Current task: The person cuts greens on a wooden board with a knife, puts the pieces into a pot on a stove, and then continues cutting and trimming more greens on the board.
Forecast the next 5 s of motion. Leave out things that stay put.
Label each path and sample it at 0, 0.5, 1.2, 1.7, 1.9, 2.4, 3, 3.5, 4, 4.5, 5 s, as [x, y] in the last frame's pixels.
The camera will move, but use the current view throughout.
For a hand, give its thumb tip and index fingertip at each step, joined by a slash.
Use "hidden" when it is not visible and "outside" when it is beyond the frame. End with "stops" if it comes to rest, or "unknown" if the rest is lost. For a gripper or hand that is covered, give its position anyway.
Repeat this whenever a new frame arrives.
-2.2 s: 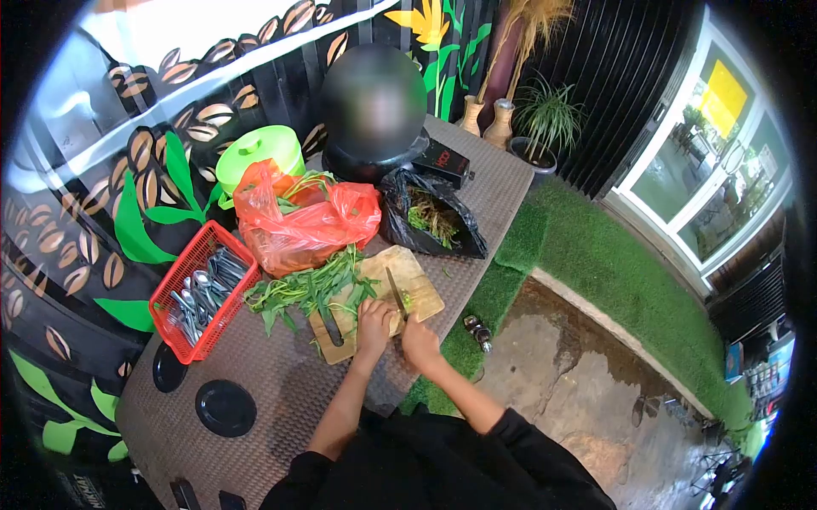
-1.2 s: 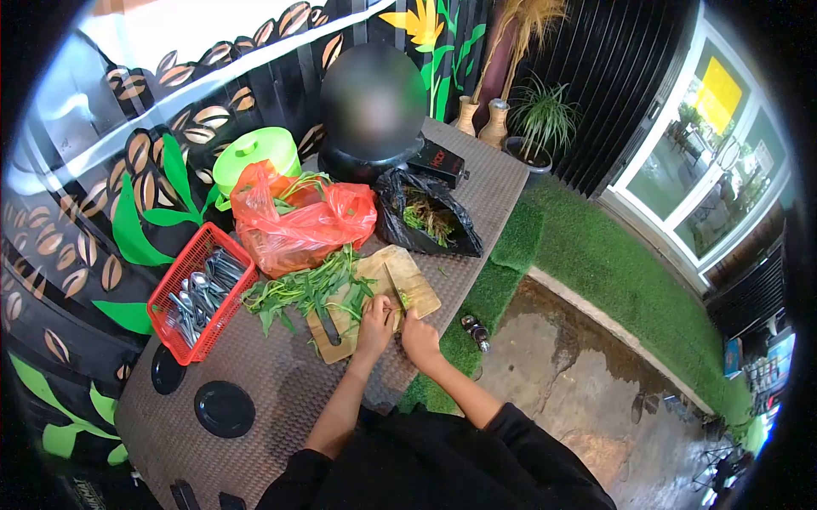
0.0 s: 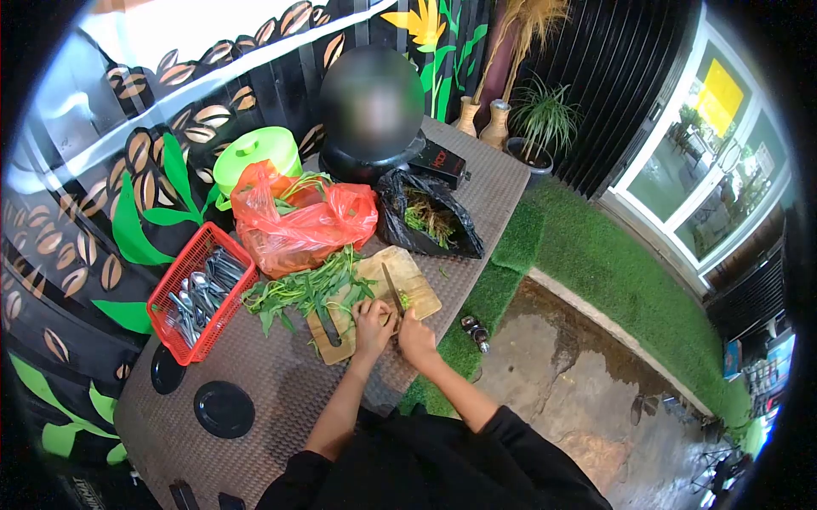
kitchen knife with black handle: [394, 293] [395, 294] [394, 293] [393, 301] [391, 305] [388, 313] [403, 310] [415, 299] stops
small bunch of green stems: [387, 309] [387, 308] [372, 313] [361, 317] [359, 318] [355, 318] [368, 308] [396, 277] [383, 271] [393, 299] [396, 304]
left hand: [391, 310]/[384, 309] [394, 312]/[391, 308] [392, 309]/[391, 307] [360, 312]/[366, 311] [359, 320]/[361, 317] [360, 321]/[356, 316] [369, 308]/[369, 300] [393, 272]/[399, 267] [382, 269]/[385, 263] [389, 304]/[393, 295] [396, 309]/[396, 301]
right hand: [405, 321]/[411, 317] [404, 322]/[411, 317] [403, 318]/[411, 314] [401, 325]/[411, 325] [398, 330]/[410, 330] [396, 338]/[408, 336] [411, 336]/[422, 337] [421, 328]/[431, 330] [414, 334]/[423, 335] [419, 319]/[430, 314] [418, 322]/[429, 319]

